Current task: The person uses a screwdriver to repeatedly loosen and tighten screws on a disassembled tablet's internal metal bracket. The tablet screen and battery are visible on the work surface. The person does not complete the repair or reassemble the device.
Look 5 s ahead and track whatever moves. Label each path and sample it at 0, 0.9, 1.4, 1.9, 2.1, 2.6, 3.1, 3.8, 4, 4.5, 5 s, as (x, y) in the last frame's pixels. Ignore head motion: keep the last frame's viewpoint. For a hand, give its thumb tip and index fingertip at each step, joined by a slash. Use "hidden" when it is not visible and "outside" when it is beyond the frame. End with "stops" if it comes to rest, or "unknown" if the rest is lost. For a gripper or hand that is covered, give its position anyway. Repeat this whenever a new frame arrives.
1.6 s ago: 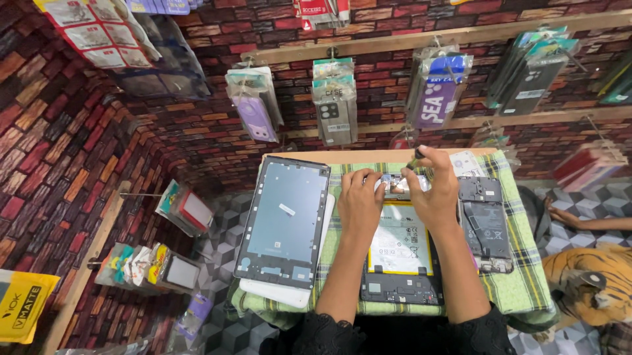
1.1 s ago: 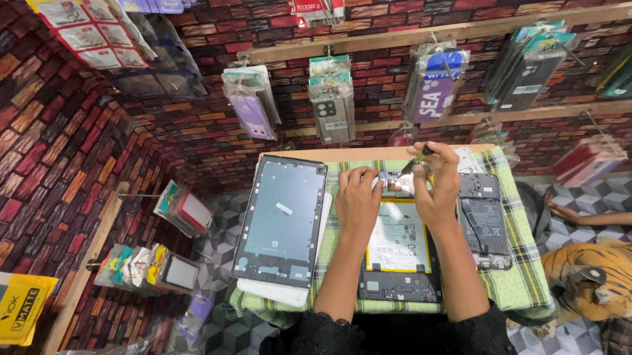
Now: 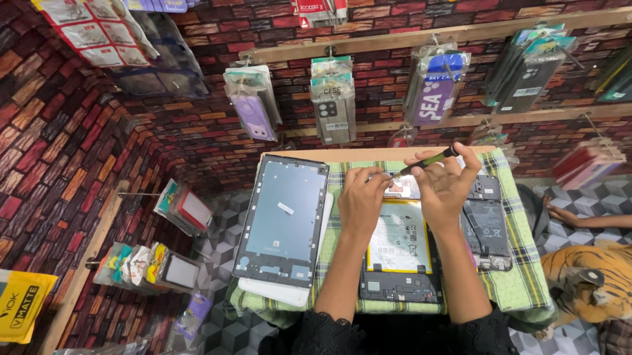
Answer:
black and green precision screwdriver: (425, 163) (449, 157) (448, 156) stops
left hand: (389, 183)/(386, 179) (304, 220)/(304, 212) (392, 182)/(387, 173) (384, 180)/(386, 175) (384, 181)/(386, 174) (384, 180)/(386, 171) (381, 183)/(378, 172) stops
right hand: (415, 168)/(454, 143) (439, 158)/(473, 140) (440, 158)/(469, 137) (437, 158)/(464, 137) (438, 159)/(464, 137) (440, 160)/(464, 141) (443, 164)/(463, 140) (446, 163)/(466, 142) (444, 162)/(465, 144) stops

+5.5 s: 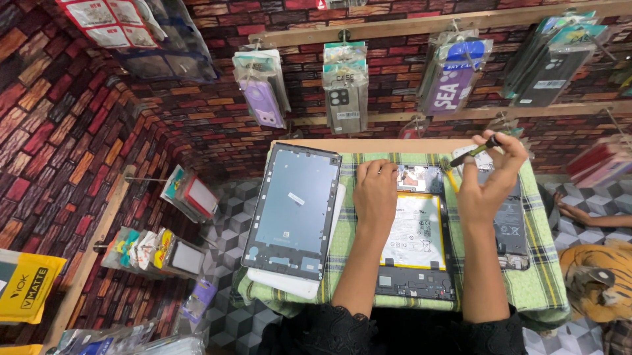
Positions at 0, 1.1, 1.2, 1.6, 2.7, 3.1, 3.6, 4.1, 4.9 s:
black and green precision screwdriver: (469, 155) (456, 156) (456, 156) (458, 154) (428, 163) (440, 161) (444, 159) (450, 159) (399, 171)
left hand: (396, 175)/(395, 168) (418, 178)/(416, 172) (418, 178)/(415, 172) (364, 193)/(359, 187) (391, 191)/(383, 163) (391, 189)/(383, 164) (391, 190)/(381, 162) (394, 191)/(380, 159) (394, 199)/(371, 156)
right hand: (467, 156)/(493, 140) (448, 161)/(490, 140) (448, 161)/(491, 140) (449, 158)/(493, 137) (421, 166)/(453, 142) (432, 161)/(461, 136) (437, 158)/(472, 133) (443, 155)/(482, 131) (391, 171)/(415, 148)

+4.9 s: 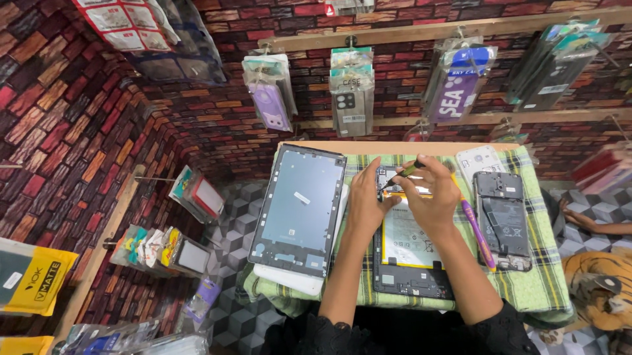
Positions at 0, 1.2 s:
black and green precision screwdriver: (405, 173) (390, 168)
right hand: (397, 173)/(421, 151) (384, 174)/(396, 147)

